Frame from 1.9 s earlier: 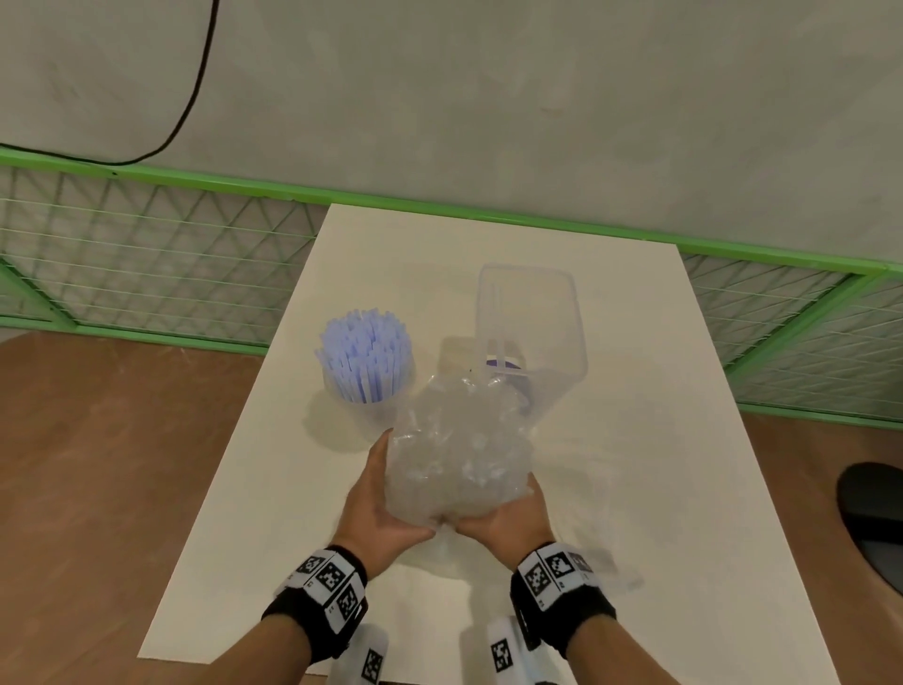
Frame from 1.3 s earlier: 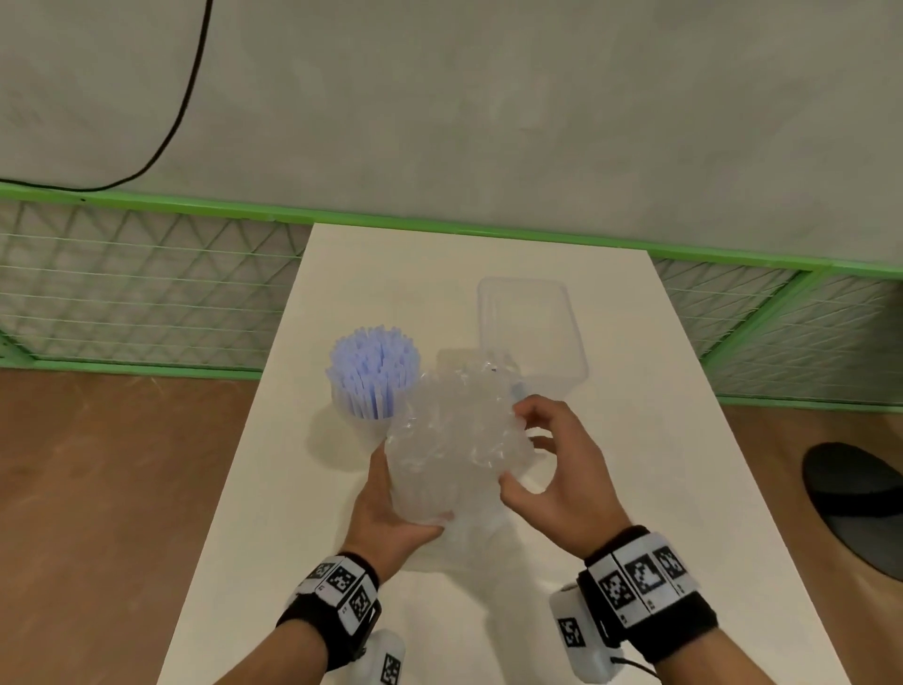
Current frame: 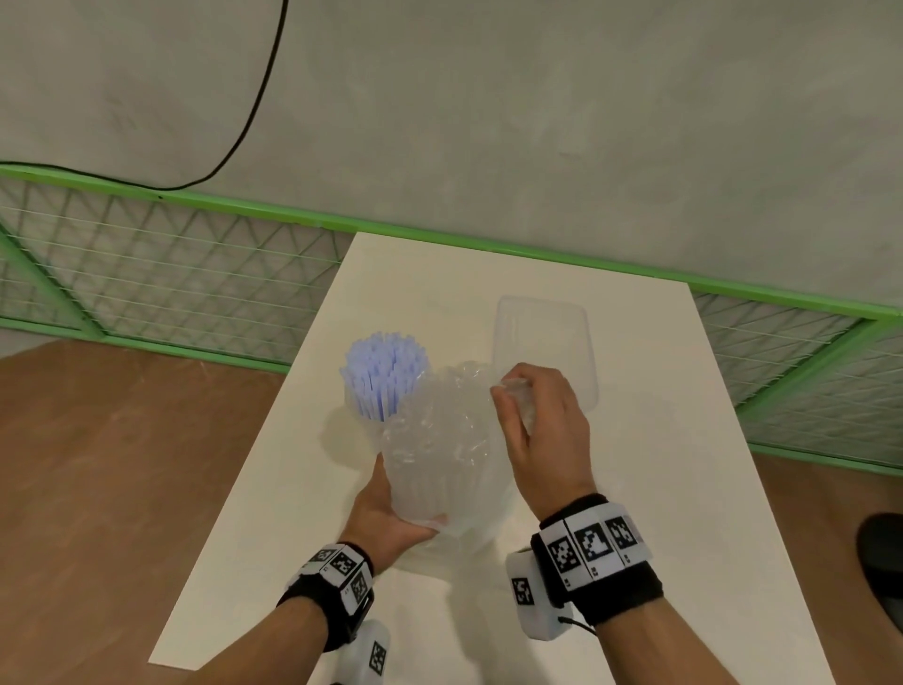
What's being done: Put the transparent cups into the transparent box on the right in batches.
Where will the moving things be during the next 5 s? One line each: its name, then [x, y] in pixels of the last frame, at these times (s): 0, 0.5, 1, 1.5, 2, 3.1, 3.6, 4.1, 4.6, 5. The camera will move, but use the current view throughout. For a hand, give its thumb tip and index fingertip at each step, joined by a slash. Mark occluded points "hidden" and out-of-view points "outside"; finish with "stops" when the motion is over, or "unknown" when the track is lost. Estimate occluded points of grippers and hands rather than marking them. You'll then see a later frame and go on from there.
small bunch of clear straws: [514, 424] [516, 397] [656, 250] [502, 343] stops
small bunch of clear straws: hidden hidden hidden hidden hidden hidden hidden [498, 424] [508, 409] [537, 388]
right hand: [500, 391]/[506, 377] [492, 366]/[507, 353] [697, 130]/[761, 95] [528, 309]/[544, 280] [498, 420]/[475, 373] [478, 427]/[479, 409] [486, 412]/[487, 394] [481, 415]/[481, 391] [485, 384]/[495, 374] [532, 301]/[551, 294]

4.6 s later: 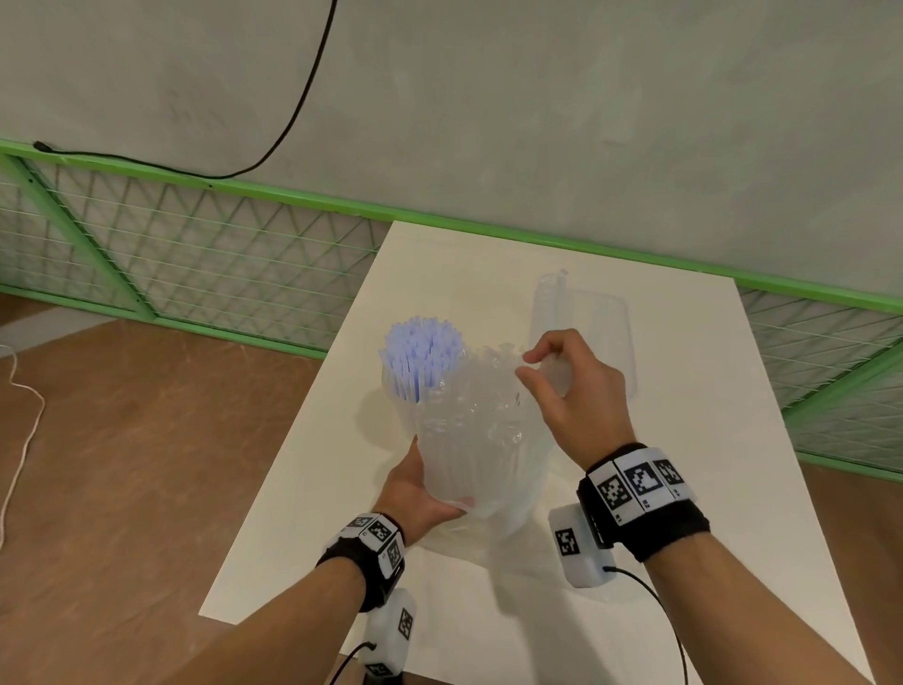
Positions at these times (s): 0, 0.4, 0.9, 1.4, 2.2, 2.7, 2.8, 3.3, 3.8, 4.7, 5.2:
small bunch of clear straws: [545, 395] [578, 374] [604, 319] [553, 345] hidden hidden hidden hidden hidden hidden hidden
right hand: [523, 370]/[533, 360] [576, 287]/[595, 280] [608, 225]/[613, 215] [536, 314]/[540, 276] [556, 291]/[565, 296] [546, 297]/[549, 292] [549, 300]/[545, 285] [564, 281]/[559, 289] [534, 339]/[539, 289] [582, 207]/[586, 200] [556, 320]/[537, 265]

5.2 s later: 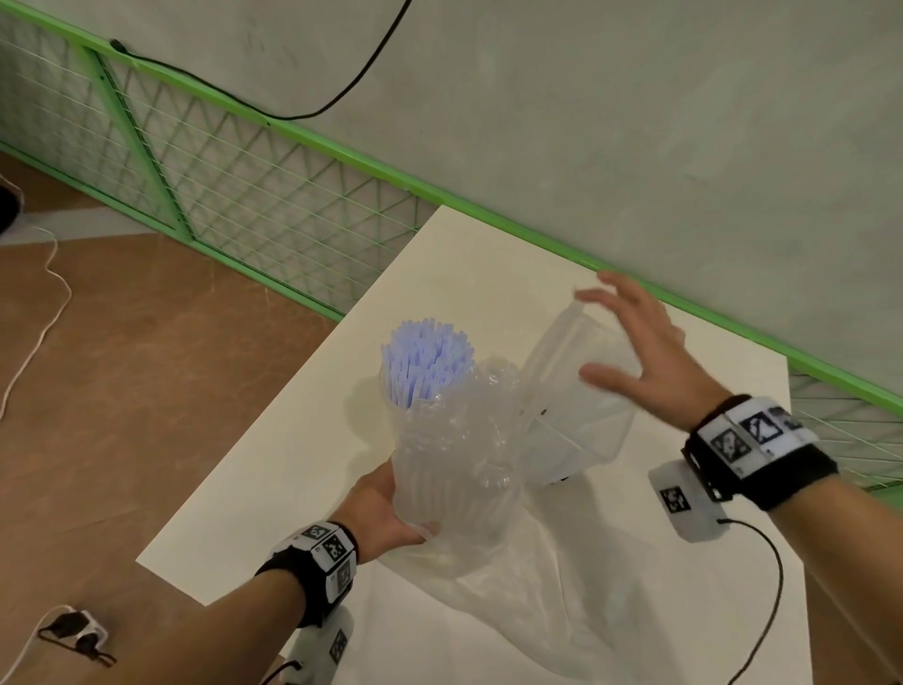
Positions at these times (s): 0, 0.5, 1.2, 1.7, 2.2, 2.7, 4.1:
left hand: [440, 527]/[429, 465] [439, 528]/[429, 467] [437, 528]/[429, 471] [438, 528]/[430, 475] [437, 528]/[430, 472] [437, 526]/[430, 468] [430, 568]/[419, 444]
right hand: [580, 368]/[576, 299] [566, 338]/[559, 307] [597, 418]/[559, 308] [557, 336]/[563, 321] [528, 414]/[521, 394] [526, 420]/[529, 406] [476, 503]/[512, 422]

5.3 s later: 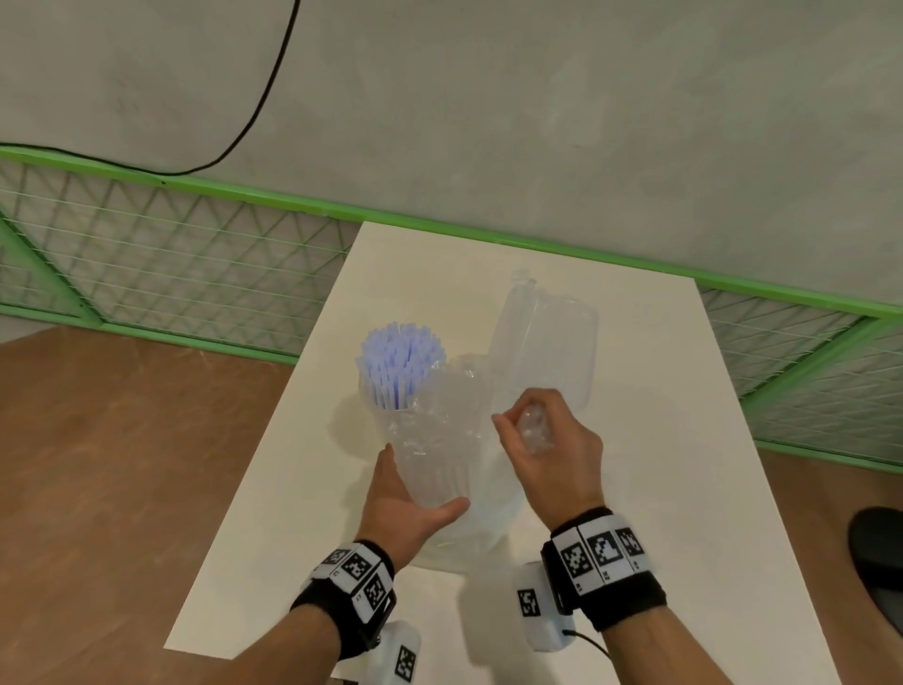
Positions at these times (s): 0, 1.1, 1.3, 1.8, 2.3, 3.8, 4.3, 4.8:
small bunch of clear straws: [525, 435] [558, 357] hidden hidden hidden hidden hidden hidden
right hand: [495, 417]/[512, 411] [549, 318]/[556, 280] [546, 336]/[542, 285] [502, 324]/[513, 281] [536, 354]/[520, 284] [468, 480]/[477, 439] [485, 448]/[487, 433] [493, 428]/[498, 411]

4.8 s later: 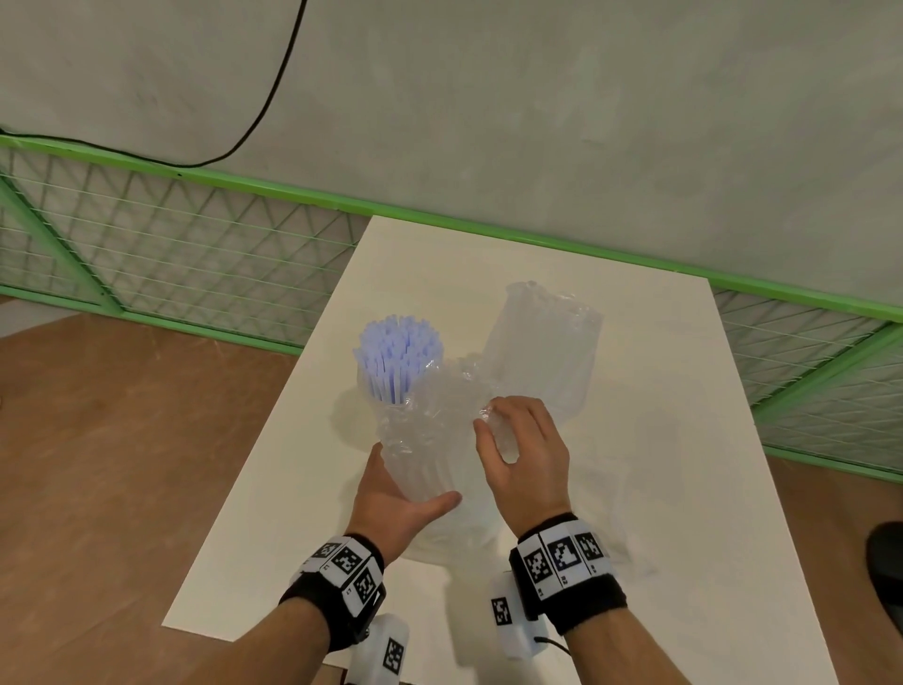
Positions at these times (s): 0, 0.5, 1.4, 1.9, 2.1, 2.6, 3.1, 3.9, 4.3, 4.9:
small bunch of clear straws: [499, 441] [518, 431] [548, 400] [624, 281] [559, 331] hidden hidden hidden hidden hidden
right hand: [487, 423]/[492, 406] [508, 413]/[512, 395] [559, 334]/[590, 304] [674, 189]/[726, 168] [554, 269]/[581, 244] [512, 347]/[507, 289] [528, 293]/[515, 285] [506, 327]/[507, 294] [525, 305]/[514, 285] [494, 441]/[472, 364]

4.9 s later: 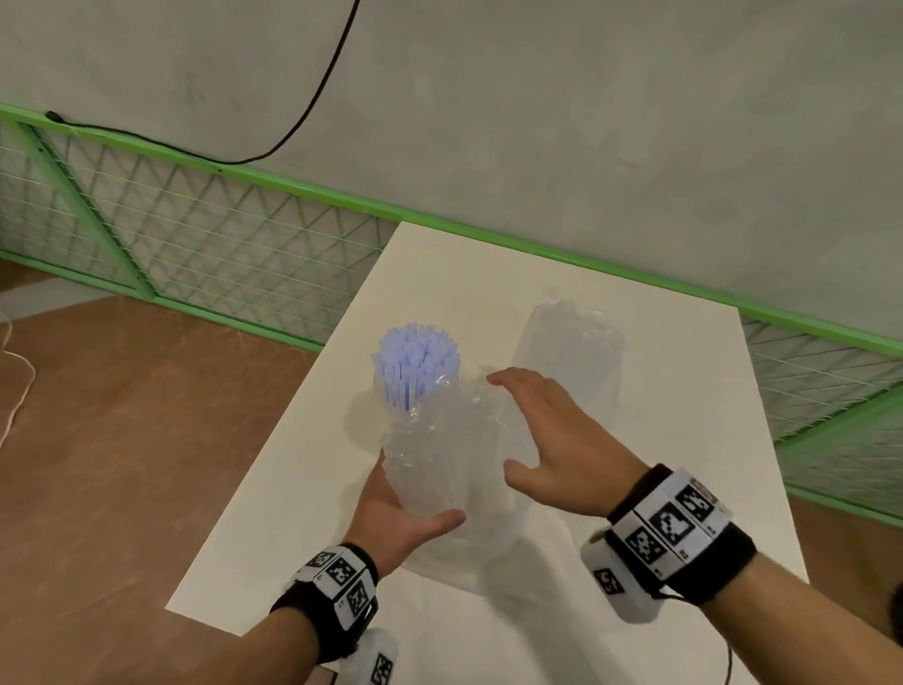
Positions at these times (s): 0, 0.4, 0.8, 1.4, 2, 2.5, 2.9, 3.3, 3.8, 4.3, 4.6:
small bunch of clear straws: hidden [495, 439] [498, 450] [502, 451] [508, 452] [556, 426] [629, 344] hidden hidden hidden hidden
left hand: [465, 519]/[427, 450] [467, 520]/[437, 456] [463, 519]/[430, 455] [463, 510]/[426, 453] [462, 509]/[427, 452] [457, 507]/[425, 458] [458, 506]/[424, 456] [458, 506]/[423, 458] [458, 504]/[418, 453] stops
right hand: [505, 460]/[489, 380] [480, 450]/[482, 406] [490, 436]/[482, 411] [479, 437]/[487, 423] [489, 434]/[495, 427] [574, 353]/[584, 344] [647, 259]/[660, 252] [551, 332]/[541, 302] [525, 359]/[528, 297] stops

